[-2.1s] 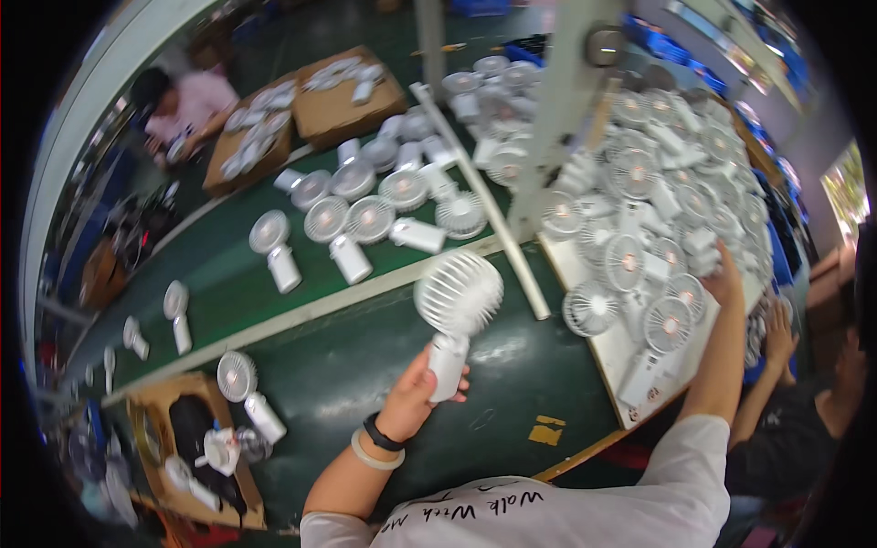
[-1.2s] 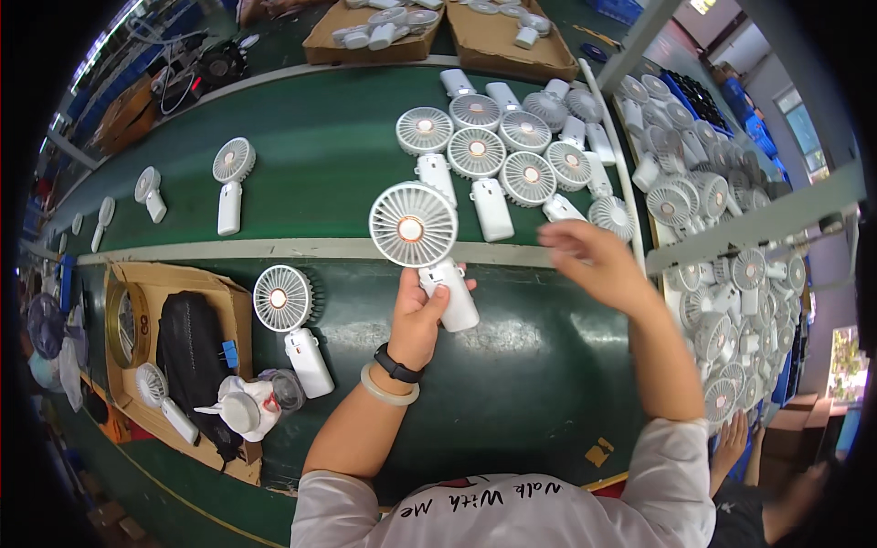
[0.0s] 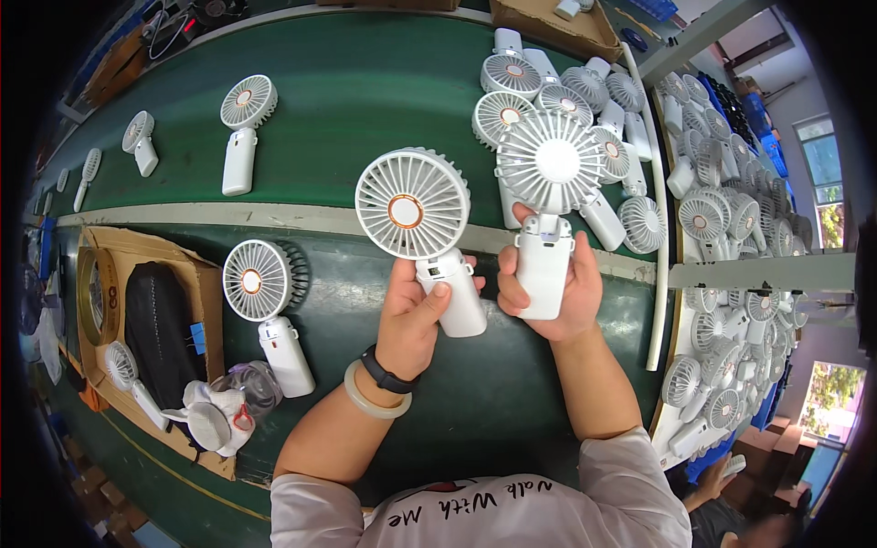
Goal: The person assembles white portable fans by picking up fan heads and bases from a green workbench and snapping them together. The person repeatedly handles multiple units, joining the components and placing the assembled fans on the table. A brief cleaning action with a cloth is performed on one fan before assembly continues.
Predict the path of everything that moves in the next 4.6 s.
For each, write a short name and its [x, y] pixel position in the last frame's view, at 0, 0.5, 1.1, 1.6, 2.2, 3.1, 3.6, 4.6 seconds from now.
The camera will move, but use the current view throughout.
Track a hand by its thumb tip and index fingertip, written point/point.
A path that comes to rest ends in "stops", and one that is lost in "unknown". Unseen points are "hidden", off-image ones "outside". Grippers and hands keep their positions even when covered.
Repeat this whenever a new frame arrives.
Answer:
white portable fan: [423, 238] [427, 241] [427, 231] [424, 243] [502, 249] [421, 244] [416, 251] [627, 248]
white portable fan: [548, 208] [532, 216] [520, 219] [525, 219] [464, 202] [472, 227] [470, 242] [584, 210]
white portable fan: [503, 141] [503, 141] [503, 141] [503, 141] [494, 132] [572, 225] [581, 229] [645, 238]
white portable fan: [245, 130] [245, 130] [245, 130] [245, 130] [245, 130] [245, 130] [245, 130] [433, 131]
left hand: [445, 283]/[440, 241] [443, 285]/[446, 244] [478, 315]/[465, 270] [483, 323]/[468, 258] [471, 300]/[459, 260] [431, 311]/[446, 239] [424, 339]/[469, 266] [446, 185]/[404, 139]
right hand: [583, 230]/[516, 205] [524, 254]/[511, 227] [514, 259]/[505, 231] [514, 257]/[505, 230] [493, 189]/[517, 152] [538, 254]/[535, 224] [531, 255]/[529, 224] [639, 273]/[574, 225]

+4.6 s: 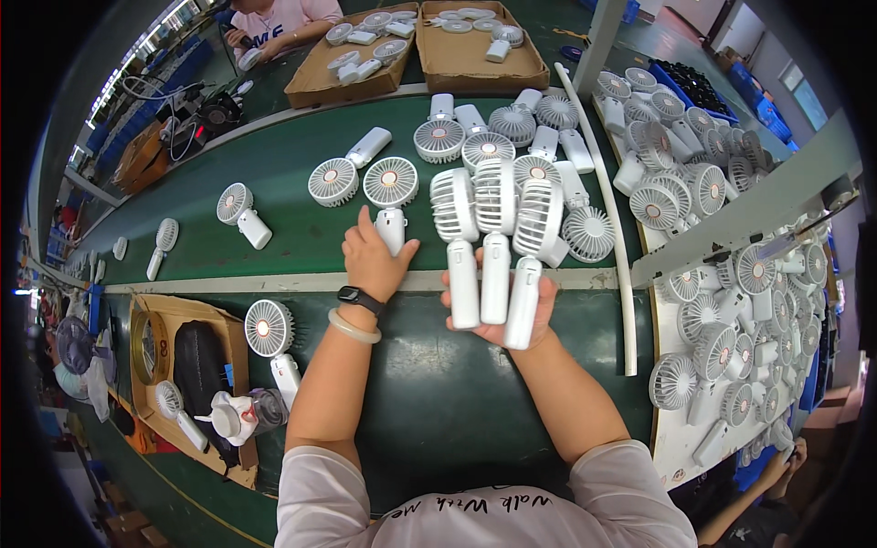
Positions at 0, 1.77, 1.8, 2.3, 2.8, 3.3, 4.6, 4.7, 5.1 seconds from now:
white portable fan: [532, 258] [745, 410] [744, 407] [714, 415] [700, 423] [700, 423] [700, 423] [700, 423] hidden
white portable fan: [391, 201] [455, 338] [450, 338] [441, 307] [424, 300] [373, 281] [363, 289] [362, 290] [362, 306]
white portable fan: [540, 185] [540, 185] [540, 185] [540, 185] [540, 185] [488, 200] [457, 259] [457, 258] [367, 252]
left hand: [406, 242]/[366, 212] [421, 370]/[459, 332] [421, 369]/[460, 331] [457, 332]/[449, 297] [440, 329]/[432, 293] [420, 312]/[415, 281] [432, 341]/[421, 285] [430, 342]/[420, 283] [436, 342]/[405, 302]
right hand: [553, 277]/[479, 251] [739, 410]/[734, 401] [740, 408]/[734, 400] [719, 428]/[735, 420] [592, 370]/[604, 334] [507, 259]/[522, 212] [459, 292]/[461, 264] [460, 292]/[463, 263] [436, 254]/[445, 223]

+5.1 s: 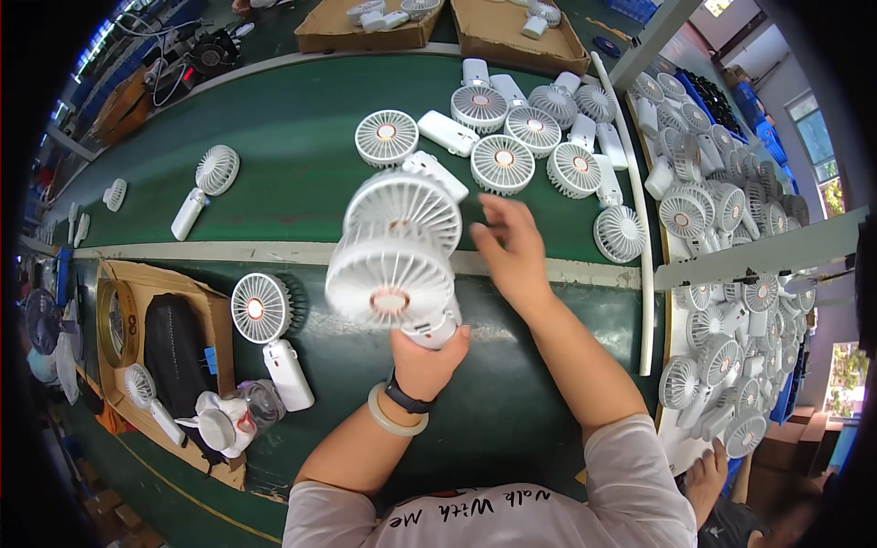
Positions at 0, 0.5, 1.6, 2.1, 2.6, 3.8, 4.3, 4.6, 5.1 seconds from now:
white portable fan: [400, 295] [365, 294] [390, 279] [493, 311] [589, 240] [746, 427] hidden hidden hidden
white portable fan: [406, 226] [384, 241] [429, 245] [466, 245] [552, 220] [746, 407] hidden hidden hidden
white portable fan: [407, 153] [475, 183] [512, 229] [460, 189] [535, 225] [765, 411] hidden hidden hidden
white portable fan: [207, 189] [207, 189] [207, 189] [207, 189] [207, 189] [553, 321] [607, 363] [574, 340] [489, 287]
left hand: [461, 332]/[429, 285] [444, 329]/[404, 280] [443, 335]/[429, 270] [497, 362]/[493, 305] [342, 210]/[318, 182] [463, 318]/[504, 311] [496, 361]/[538, 334] [481, 340]/[517, 311] [464, 321]/[481, 285]
right hand: [470, 234]/[481, 199] [519, 209]/[467, 200] [494, 267]/[493, 238] [465, 363]/[451, 281] [615, 272]/[520, 220] [745, 445]/[733, 388] [791, 293]/[781, 291] [779, 291]/[775, 296] [807, 328]/[821, 320]

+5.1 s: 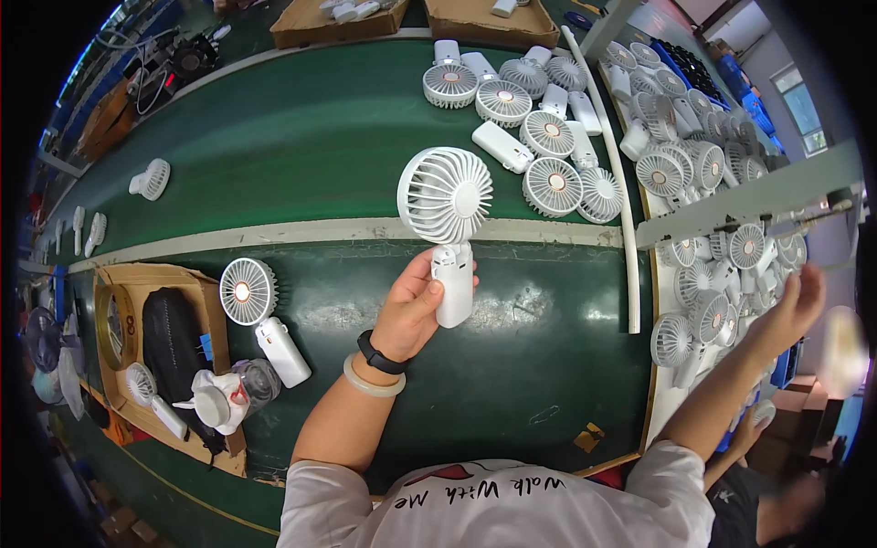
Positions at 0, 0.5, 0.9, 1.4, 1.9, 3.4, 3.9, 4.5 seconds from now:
white portable fan: [448, 230] [431, 220] [423, 234] [400, 236] [410, 241] [421, 249] [421, 248] [434, 245]
white portable fan: [532, 171] [532, 171] [536, 165] [546, 262] [549, 273] [493, 222] [496, 222] [450, 234]
left hand: [439, 281]/[455, 247] [433, 277]/[449, 246] [444, 285]/[436, 252] [445, 278]/[434, 241] [444, 278]/[437, 243] [450, 314]/[443, 280] [449, 315]/[440, 255] [449, 312]/[442, 252]
right hand: [796, 274]/[810, 267] [467, 266]/[464, 248] [499, 154]/[502, 134] [551, 340]/[535, 327] [562, 306]/[574, 262] [490, 256]/[483, 230] [491, 256]/[485, 232] [475, 272]/[482, 237]

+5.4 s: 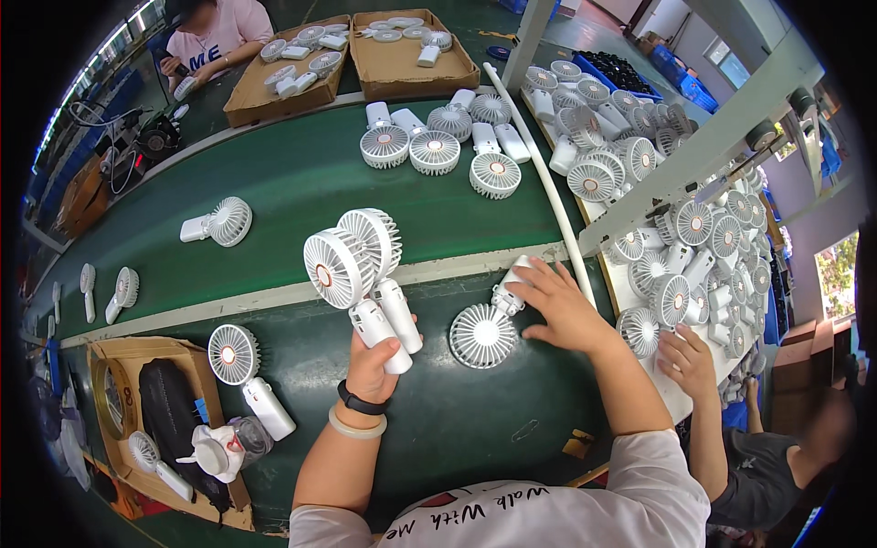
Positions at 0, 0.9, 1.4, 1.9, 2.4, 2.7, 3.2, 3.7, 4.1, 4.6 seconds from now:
white portable fan: [355, 295] [351, 299] [349, 303] [350, 306] [366, 311] [455, 312] [527, 244] [560, 290] [678, 417] [651, 418]
white portable fan: [381, 271] [377, 276] [376, 277] [378, 277] [396, 281] [428, 264] [492, 231] [523, 247] [686, 373] [661, 387]
white portable fan: [495, 318] [452, 252] [459, 254] [458, 255] [447, 256] [388, 241] [458, 221] [497, 216] [683, 342] [668, 356]
white portable fan: [219, 223] [219, 223] [219, 223] [219, 223] [219, 223] [219, 223] [309, 201] [332, 209] [428, 282] [515, 324]
left hand: [399, 341]/[379, 289] [396, 342]/[375, 290] [398, 347]/[378, 294] [405, 354]/[387, 300] [426, 362]/[410, 296] [467, 379]/[435, 310] [282, 219]/[282, 187] [283, 234]/[288, 209] [375, 298]/[386, 286] [419, 341]/[458, 333]
right hand: [530, 334]/[511, 290] [473, 279]/[455, 256] [461, 287]/[458, 256] [458, 291]/[456, 256] [445, 297]/[443, 260] [441, 365]/[421, 307] [547, 251]/[477, 233] [569, 342]/[526, 286] [657, 447]/[674, 391] [652, 435]/[673, 393]

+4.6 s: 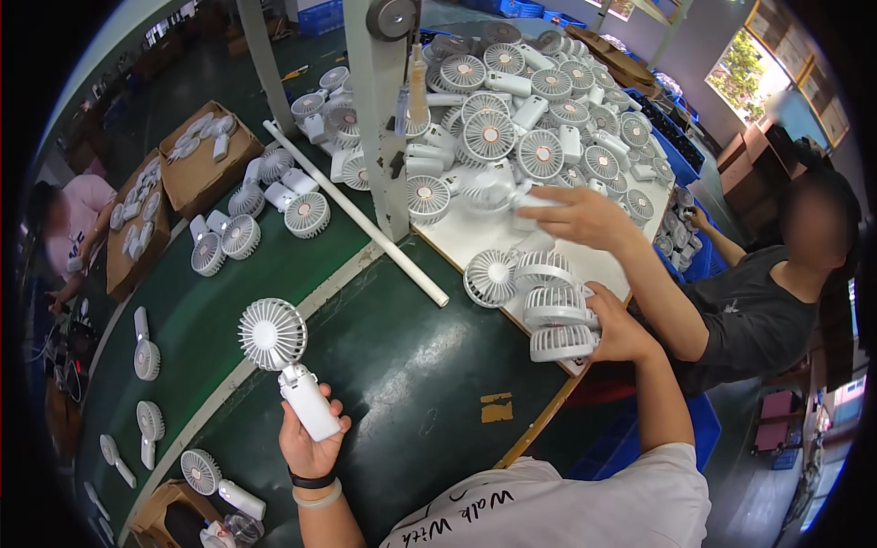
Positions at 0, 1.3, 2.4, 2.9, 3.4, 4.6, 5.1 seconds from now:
white portable fan: [569, 342] [519, 295] stops
white portable fan: [562, 307] [507, 265] stops
white portable fan: [551, 274] [487, 244] stops
white portable fan: [288, 364] [189, 367] [178, 376] [183, 381] [185, 378] [183, 377] [193, 379]
white portable fan: [234, 232] [234, 232] [252, 311] [227, 300] [237, 313] [227, 352] [231, 342]
white portable fan: [204, 247] [204, 247] [204, 247] [204, 247] [204, 247] [234, 281] [240, 283]
left hand: [280, 400]/[307, 378] [250, 375]/[240, 358] [243, 381]/[231, 368] [269, 382]/[259, 375] [268, 387]/[250, 356] [258, 406]/[252, 360] [279, 389]/[257, 359]
right hand: [586, 355]/[582, 304] [272, 274]/[254, 256] [277, 305]/[251, 288] [256, 294]/[239, 316] [257, 336]/[250, 317] [266, 315]/[248, 275] [275, 280]/[268, 286]

